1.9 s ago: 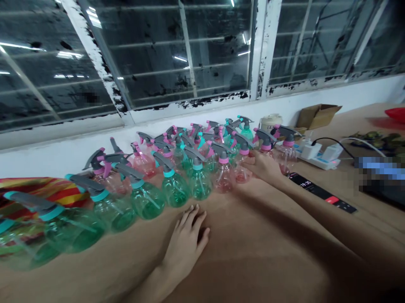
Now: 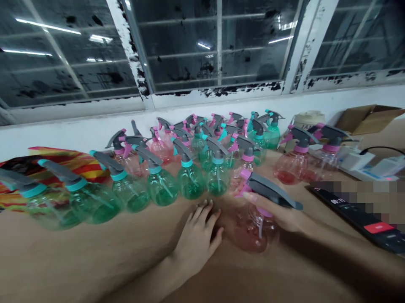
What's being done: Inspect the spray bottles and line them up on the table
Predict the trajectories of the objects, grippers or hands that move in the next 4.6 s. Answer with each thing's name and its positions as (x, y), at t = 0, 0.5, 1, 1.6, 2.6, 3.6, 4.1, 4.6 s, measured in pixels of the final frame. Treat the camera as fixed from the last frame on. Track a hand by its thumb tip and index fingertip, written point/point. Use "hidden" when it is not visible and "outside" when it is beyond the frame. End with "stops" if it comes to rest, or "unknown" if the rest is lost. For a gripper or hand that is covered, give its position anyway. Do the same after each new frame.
right hand: (243, 195)/(241, 199) (243, 203)/(237, 203) (241, 204)/(232, 194) (245, 206)/(251, 213) (240, 203)/(242, 208) (242, 203)/(234, 189) (241, 201)/(240, 202) (241, 201)/(242, 205)

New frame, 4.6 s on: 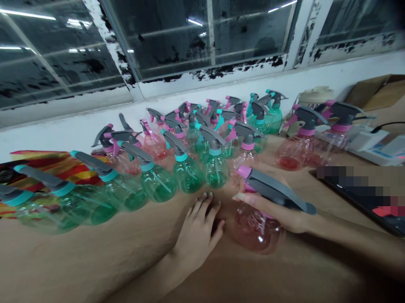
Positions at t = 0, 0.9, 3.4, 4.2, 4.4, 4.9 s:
pink spray bottle: (259, 216) (256, 213) (279, 156) (273, 149) stops
left hand: (220, 221)/(220, 205) (220, 221)/(220, 205) (218, 218)/(219, 203) (211, 214)/(219, 196) (214, 215)/(220, 196) (210, 214)/(220, 196)
right hand: (240, 196)/(241, 201) (241, 193)/(240, 198) (275, 152)/(281, 150) (318, 131)/(316, 136) (310, 131)/(312, 130) (306, 130)/(309, 134)

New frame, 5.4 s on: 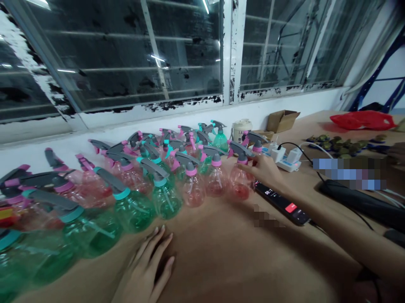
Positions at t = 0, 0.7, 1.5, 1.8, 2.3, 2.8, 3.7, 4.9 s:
pink spray bottle: (241, 174) (211, 264) (174, 273) (175, 266) (166, 267) (173, 264) (167, 267) (176, 252)
left hand: (163, 258)/(171, 235) (173, 259)/(174, 240) (173, 262)/(174, 241) (172, 263)/(174, 241) (172, 263)/(175, 242) (172, 263)/(174, 243) (173, 263)/(175, 243) (173, 262)/(174, 240)
right hand: (240, 163)/(242, 165) (213, 262)/(212, 233) (172, 242)/(171, 239) (166, 247)/(180, 246) (164, 249)/(162, 245) (165, 249)/(166, 242) (164, 249)/(154, 240) (170, 232)/(167, 223)

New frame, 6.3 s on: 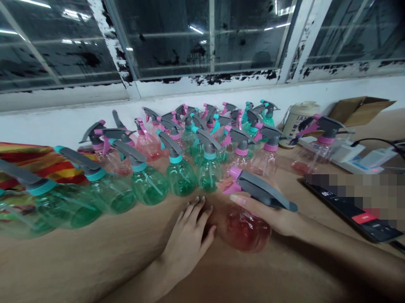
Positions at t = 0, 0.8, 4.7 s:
pink spray bottle: (249, 216) (253, 224) (290, 154)
left hand: (212, 225)/(213, 208) (212, 225)/(212, 208) (197, 216)/(208, 200)
right hand: (232, 199)/(226, 189) (233, 202)/(235, 208) unknown

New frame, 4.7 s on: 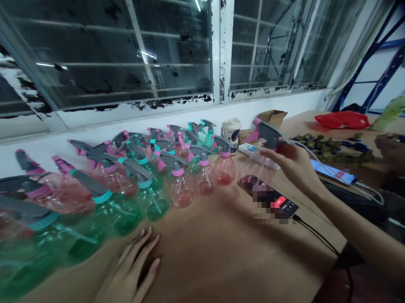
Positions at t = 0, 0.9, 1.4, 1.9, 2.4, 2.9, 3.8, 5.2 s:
pink spray bottle: hidden (160, 286) (153, 285) (142, 276) (134, 276) (137, 271) (129, 276) hidden
left hand: (144, 261)/(155, 237) (158, 264)/(159, 242) (158, 266)/(159, 242) (158, 268)/(159, 242) (159, 268)/(159, 245) stops

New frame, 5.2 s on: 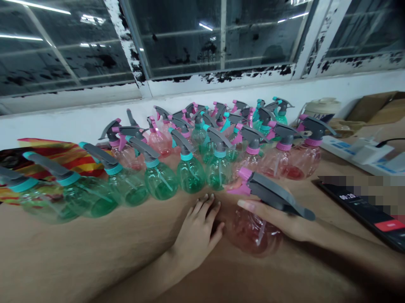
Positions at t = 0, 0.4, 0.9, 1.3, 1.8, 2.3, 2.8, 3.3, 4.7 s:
pink spray bottle: hidden (258, 219) (259, 219) (259, 221) (258, 220) (258, 221) (256, 221) (253, 219) (335, 146)
left hand: (220, 223)/(220, 206) (220, 223)/(221, 205) (219, 223)/(221, 207) (220, 223)/(221, 207) (219, 223)/(220, 207) (220, 223)/(221, 207) (219, 223)/(220, 205) (220, 223)/(221, 206) (214, 216)/(220, 200)

